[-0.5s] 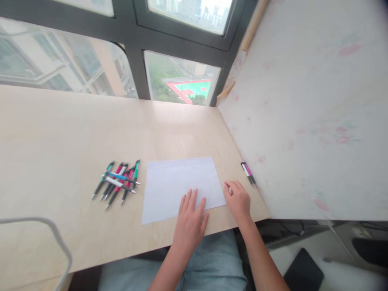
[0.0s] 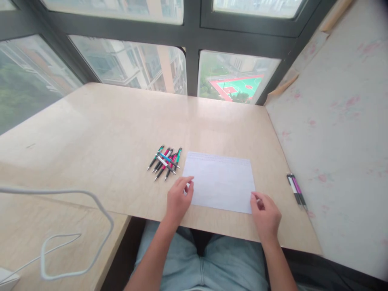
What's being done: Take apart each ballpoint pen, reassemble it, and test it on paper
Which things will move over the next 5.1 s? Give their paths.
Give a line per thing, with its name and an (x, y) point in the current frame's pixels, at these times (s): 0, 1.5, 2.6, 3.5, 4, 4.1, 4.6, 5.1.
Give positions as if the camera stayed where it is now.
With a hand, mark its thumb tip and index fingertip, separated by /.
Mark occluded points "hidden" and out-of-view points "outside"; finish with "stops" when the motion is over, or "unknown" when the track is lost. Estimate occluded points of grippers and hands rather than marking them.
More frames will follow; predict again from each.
white ballpoint pen (barrel with black clicker): (165, 163) (221, 192) (205, 187) (207, 191) (205, 184) (205, 182) (200, 181) (200, 181)
small silver pen tip cone: (175, 173) (242, 194) hidden hidden (226, 186) (226, 185) (224, 185) (239, 176)
black rubber pen grip sleeve: (171, 170) hidden (217, 195) (221, 194) (219, 184) (218, 183) (213, 181) (213, 180)
left hand: (190, 184)/(194, 181) (215, 191)/(213, 189) (216, 196)/(214, 193) (214, 192)/(216, 193) (213, 186)/(213, 182) (212, 185)/(213, 182) (209, 184)/(209, 180) (208, 183)/(209, 180)
right hand: (253, 197)/(252, 196) (252, 199)/(248, 196) (223, 199)/(219, 203) (227, 193)/(231, 207) (228, 185)/(225, 194) (226, 187)/(223, 187) (226, 185)/(225, 185) (238, 176)/(236, 175)

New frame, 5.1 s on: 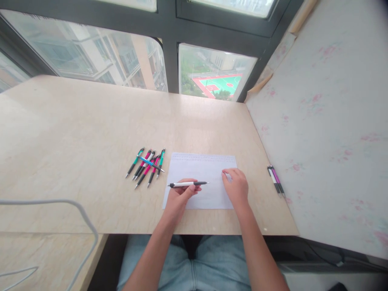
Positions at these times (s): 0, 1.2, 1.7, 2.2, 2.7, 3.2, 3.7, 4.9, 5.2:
white ballpoint pen (barrel with black clicker): (187, 184) (192, 191) (191, 190) (186, 184) (187, 185) (190, 187) stops
black rubber pen grip sleeve: (200, 183) (208, 193) (207, 192) (219, 186) (219, 174) stops
black inner pen tube: hidden hidden hidden (199, 184) (201, 185) (205, 188) (206, 189) (209, 192) (209, 190)
left hand: (195, 186)/(196, 182) (200, 195)/(202, 191) (200, 193)/(201, 191) (188, 184)/(191, 182) (190, 185)/(193, 183) (194, 187)/(197, 186) (196, 189)/(198, 186) (189, 189)/(197, 190) (190, 187)/(196, 188)
right hand: (225, 175)/(223, 174) (216, 193)/(213, 201) (211, 191)/(210, 202) (223, 191)/(220, 188) (221, 179)/(222, 179) (224, 188)/(221, 189) (218, 187)/(211, 192) (203, 186)/(201, 204) (203, 187)/(204, 191)

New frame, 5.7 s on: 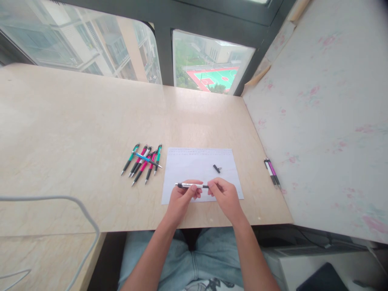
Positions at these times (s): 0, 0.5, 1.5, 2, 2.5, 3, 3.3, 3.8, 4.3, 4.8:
white ballpoint pen (barrel with black clicker): (190, 186) (191, 184) (190, 184) (190, 183) (188, 182) (185, 180) (186, 180) (188, 182) (180, 181) (183, 179)
black inner pen tube: (207, 187) (208, 185) (209, 186) (210, 184) (213, 185) (220, 183) (217, 183) (212, 185) (220, 182) (214, 175)
left hand: (196, 185)/(201, 185) (196, 184)/(200, 184) (198, 185)/(201, 183) (197, 184)/(200, 183) (195, 183)/(199, 181) (192, 181)/(195, 179) (193, 182)/(197, 181) (194, 184)/(199, 182) (183, 181)/(189, 179) (188, 179)/(193, 177)
right hand: (210, 183)/(209, 193) (211, 188)/(209, 189) (214, 184)/(211, 186) (216, 184)/(212, 185) (218, 189)/(214, 185) (225, 185)/(222, 183) (223, 185)/(219, 185) (218, 187)/(213, 187) (229, 185)/(224, 183) (217, 180)/(215, 178)

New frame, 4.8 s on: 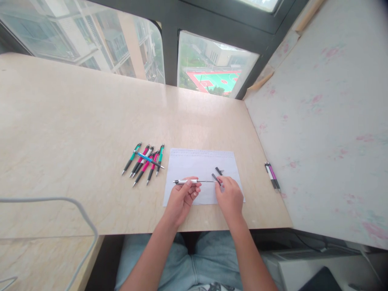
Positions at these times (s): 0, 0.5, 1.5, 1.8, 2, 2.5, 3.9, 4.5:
white ballpoint pen (barrel with black clicker): (186, 181) (186, 181) (194, 185) (189, 182) (186, 181) (187, 180) (192, 184) (185, 181)
black inner pen tube: (216, 178) (214, 169) stops
thin ink refill: (206, 181) (206, 181) (213, 189) (211, 184) (207, 181) (209, 181) (212, 187) (212, 181)
small metal spring: hidden hidden (219, 189) (224, 188) (219, 178) (213, 173) stops
left hand: (191, 181)/(196, 179) (193, 181)/(196, 179) (202, 187)/(205, 186) (197, 183)/(199, 180) (193, 180)/(195, 178) (194, 181)/(197, 179) (200, 184)/(202, 183) (194, 181)/(195, 178)
right hand: (219, 183)/(216, 180) (216, 175)/(217, 179) (220, 192)/(215, 191) (227, 190)/(222, 190) (221, 181)/(218, 181) (219, 175)/(216, 173) (222, 190)/(217, 189) (216, 193)/(217, 198)

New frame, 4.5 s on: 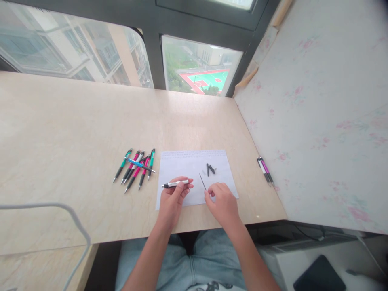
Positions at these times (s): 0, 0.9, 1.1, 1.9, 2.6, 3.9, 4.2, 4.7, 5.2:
white ballpoint pen (barrel with black clicker): (176, 184) (178, 184) (177, 187) (174, 190) (175, 191) (186, 194) (185, 191) (183, 187) (195, 170)
thin ink refill: (203, 182) (203, 172) stops
tiny silver pen ring: hidden hidden (191, 187) (195, 191) (196, 170) (199, 172) stops
left hand: (184, 184)/(186, 181) (186, 184)/(184, 183) (186, 188)/(184, 187) (182, 190)/(181, 189) (183, 191)/(181, 190) (192, 197)/(190, 195) (192, 194)/(187, 189) (186, 192)/(178, 180) (196, 176)/(195, 168)
right hand: (209, 193)/(210, 198) (205, 186)/(201, 187) (195, 183)/(191, 186) (202, 195)/(193, 195) (204, 173)/(194, 170) (194, 192)/(192, 195) (196, 194)/(195, 197) (199, 199)/(195, 197) (223, 193)/(219, 192)

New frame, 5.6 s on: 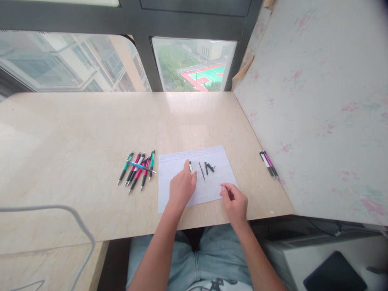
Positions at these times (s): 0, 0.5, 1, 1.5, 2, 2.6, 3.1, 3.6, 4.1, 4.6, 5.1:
white ballpoint pen (barrel with black clicker): (191, 168) (190, 169) (190, 169) (190, 169) (190, 169) (190, 169) (189, 169) (187, 166) (180, 178) (179, 180) (186, 181)
tiny silver pen ring: (198, 170) (198, 170) (198, 170) (198, 170) (198, 170) (198, 170) (198, 170) (198, 170) (195, 168) (193, 172) (194, 179)
left hand: (194, 173)/(188, 161) (183, 206)/(184, 206) (178, 205)/(180, 201) (179, 204)/(180, 206) (181, 203)/(182, 203) (180, 204)/(182, 205) (187, 173)/(188, 168) (188, 172)/(189, 165) (183, 179)/(182, 179) (182, 181)/(182, 180) (187, 182)/(187, 180)
right hand: (224, 188)/(220, 188) (222, 192)/(218, 189) (220, 192)/(215, 190) (213, 192)/(215, 200) (210, 192)/(212, 198) (211, 192)/(214, 201) (212, 192)/(214, 201) (212, 191)/(213, 198) (196, 173)/(197, 170) (196, 173)/(194, 175) (198, 181)/(197, 182)

